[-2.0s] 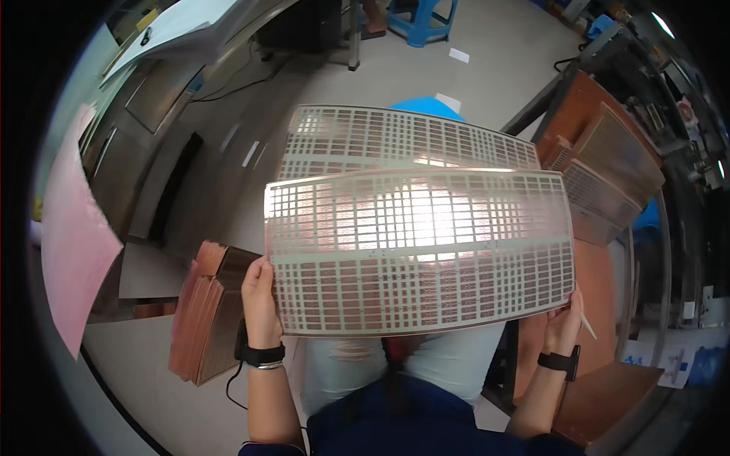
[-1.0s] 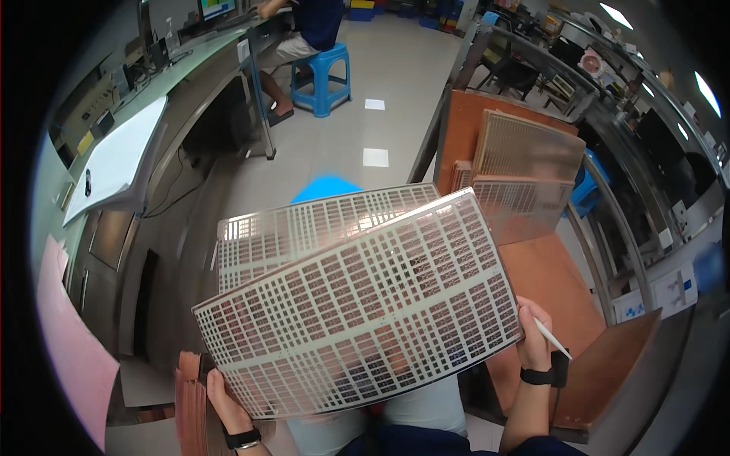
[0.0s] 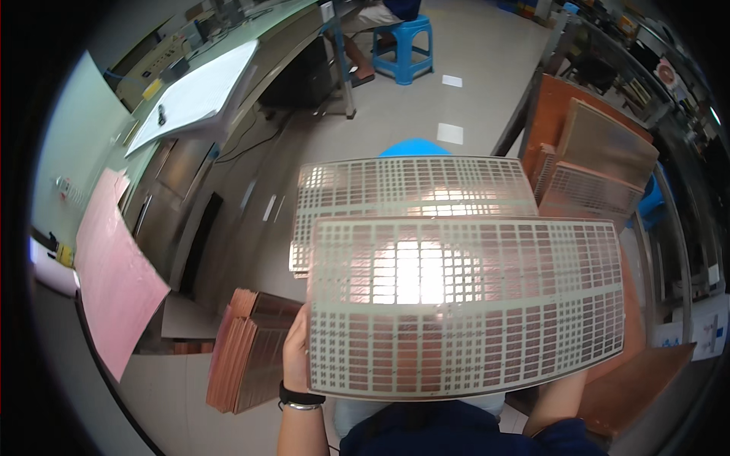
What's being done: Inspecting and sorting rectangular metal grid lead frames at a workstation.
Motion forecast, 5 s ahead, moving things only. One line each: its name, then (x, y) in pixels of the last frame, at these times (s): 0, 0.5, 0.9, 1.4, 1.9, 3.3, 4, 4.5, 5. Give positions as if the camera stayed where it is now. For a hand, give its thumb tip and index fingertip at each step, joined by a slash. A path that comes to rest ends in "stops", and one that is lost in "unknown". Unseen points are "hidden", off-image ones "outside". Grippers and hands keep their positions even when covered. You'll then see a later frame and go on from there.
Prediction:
copper grid lead frame: (470, 308) (458, 273) (455, 274) (458, 263) (487, 254) (599, 263) (593, 200) stops
copper grid lead frame: (413, 196) (413, 196) (413, 196) (413, 196) (413, 196) (413, 196) (425, 210) (413, 208) (412, 200)
white pen-shaped knife: hidden hidden hidden (611, 327) (608, 326) (613, 293) (548, 260) (546, 264) (553, 244)
left hand: (302, 313)/(322, 298) (311, 304)/(324, 281) (308, 318)/(314, 287) (275, 311)/(276, 289) (270, 308)/(278, 293) (381, 297)/(388, 284) (379, 304)/(390, 295) (390, 306)/(402, 299) (399, 306)/(408, 300)
right hand: (590, 284)/(581, 273) (607, 286)/(596, 273) (610, 288)/(605, 274) (604, 292)/(599, 277) (596, 297)/(589, 265) (599, 282)/(605, 276) (532, 250)/(540, 225) (530, 255)/(540, 225) (542, 231)/(547, 218)

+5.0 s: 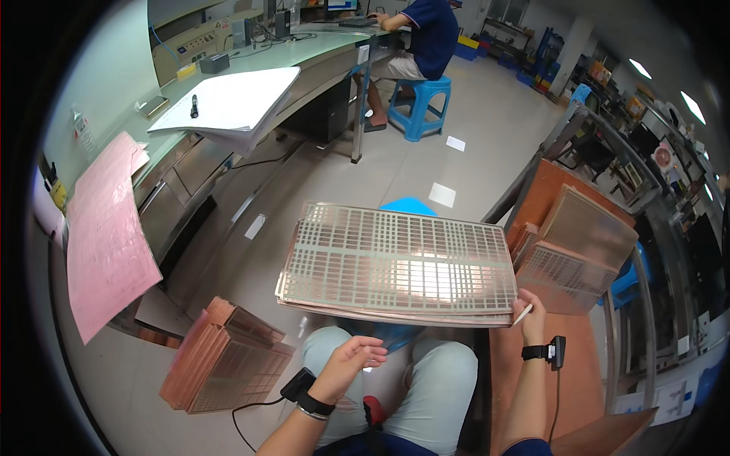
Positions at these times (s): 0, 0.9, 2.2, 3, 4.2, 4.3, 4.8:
copper grid lead frame: (399, 255) (391, 294) (404, 325) (411, 347) (419, 347) (419, 346) (383, 339)
white pen-shaped knife: (522, 315) (545, 377) (568, 394) (564, 381) (564, 389) (564, 389) (516, 382)
left hand: (370, 348)/(380, 344) (355, 353)/(351, 321) (281, 330)/(303, 329) (261, 330)/(272, 331) (258, 313)/(268, 309) (259, 314)/(269, 309) (235, 306)/(243, 304)
right hand: (514, 302)/(520, 291) (539, 348)/(509, 337) (563, 355)/(563, 340) (551, 351)/(538, 345) (553, 356)/(545, 348) (553, 356)/(544, 348) (510, 357)/(511, 342)

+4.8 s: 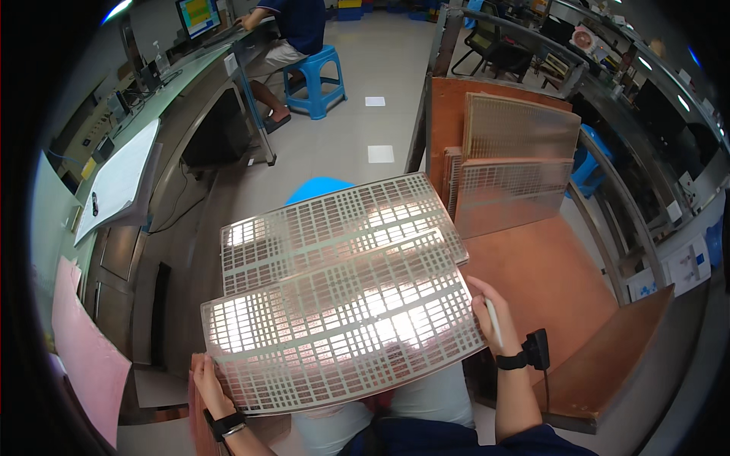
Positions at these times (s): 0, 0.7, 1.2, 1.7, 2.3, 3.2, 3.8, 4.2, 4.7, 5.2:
copper grid lead frame: (346, 327) (326, 330) stops
white pen-shaped knife: (494, 321) (501, 268) (460, 269) (460, 266) (463, 266) (461, 271) (460, 269) (462, 258) (463, 260) (463, 252)
left hand: (206, 357)/(212, 351) (398, 295)/(399, 271) (399, 278)/(400, 250) (399, 277)/(400, 248) unknown
right hand: (475, 298)/(470, 282) (470, 258)/(457, 256) (426, 271)/(430, 267) (423, 271)/(432, 270) (426, 269)/(435, 269) (424, 271)/(433, 271) (426, 269)/(434, 269) (426, 267)/(434, 268) (425, 267)/(434, 268) (429, 248)/(430, 252)

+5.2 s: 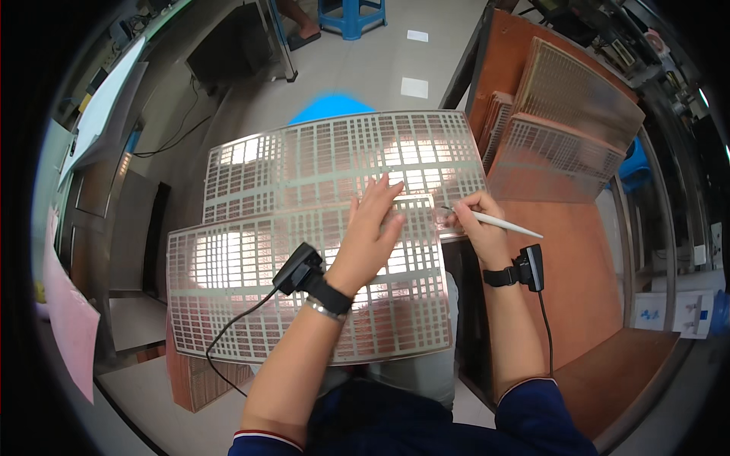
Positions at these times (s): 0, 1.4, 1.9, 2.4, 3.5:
copper grid lead frame: (310, 285) (294, 227) (326, 231) (327, 244) hidden
white pen-shaped knife: (497, 222) (481, 274) (465, 306) (505, 295) (497, 287)
left hand: (398, 220)/(400, 186) (128, 220)/(138, 215) (285, 160)/(292, 159) (367, 214)/(375, 185) unknown
right hand: (457, 207)/(457, 211) (453, 242)/(454, 228) (448, 280)/(457, 275) (482, 270)/(476, 252) (461, 271)/(468, 275)

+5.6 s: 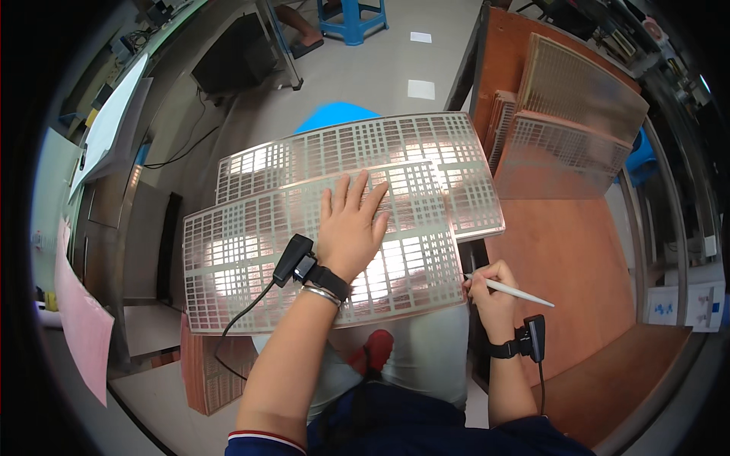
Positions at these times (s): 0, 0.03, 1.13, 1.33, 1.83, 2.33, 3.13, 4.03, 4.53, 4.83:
copper grid lead frame: (324, 251) (324, 250) (301, 254) (296, 258) (313, 244) (387, 242) (486, 180) (574, 213) (573, 155) (576, 159)
copper grid lead frame: (356, 154) (356, 154) (356, 154) (356, 154) (356, 154) (356, 154) (356, 154) (356, 154) (356, 154) (360, 195)
white pen-shaped knife: (512, 291) (514, 290) (485, 317) (479, 315) (557, 305) (592, 310) (533, 324) (519, 194) (509, 155) (516, 156)
left hand: (383, 215)/(382, 184) (384, 216)/(383, 185) (234, 251)/(229, 230) (191, 285)/(182, 279) (203, 296)/(213, 287) (231, 318)/(247, 293) (360, 311)/(359, 276) (285, 288)/(296, 277) (270, 300)/(278, 285) (229, 287)/(237, 278)
right hand: (474, 276)/(480, 279) (475, 276)/(481, 279) (473, 286)/(476, 274) (463, 288)/(465, 281) (543, 260)/(530, 247) (592, 272)/(582, 261) (518, 280)/(527, 245) (586, 221)/(590, 220) (495, 153)/(539, 130) (507, 150)/(546, 132)

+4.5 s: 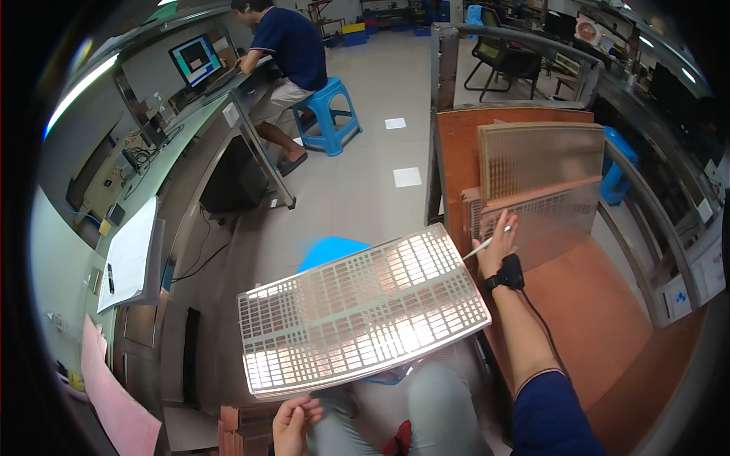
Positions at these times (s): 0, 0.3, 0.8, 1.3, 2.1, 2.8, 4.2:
copper grid lead frame: (365, 308) (360, 307) (356, 312) (346, 310) (324, 300) (402, 316) (380, 372)
white pen-shaped knife: (486, 243) (493, 241) (476, 329) (509, 304) (506, 384) (506, 370) (564, 347)
left hand: (302, 410)/(307, 397) (265, 401)/(271, 394) (248, 378)/(253, 373) (240, 391)/(238, 377) (336, 405)/(331, 377) (264, 406)/(298, 377) (250, 421)/(269, 418)
right hand: (474, 244)/(507, 210) (484, 237)/(514, 209) (475, 306)/(476, 289) (494, 290)/(491, 277) (480, 362)/(465, 348) (468, 351)/(449, 327) (535, 322)/(519, 314)

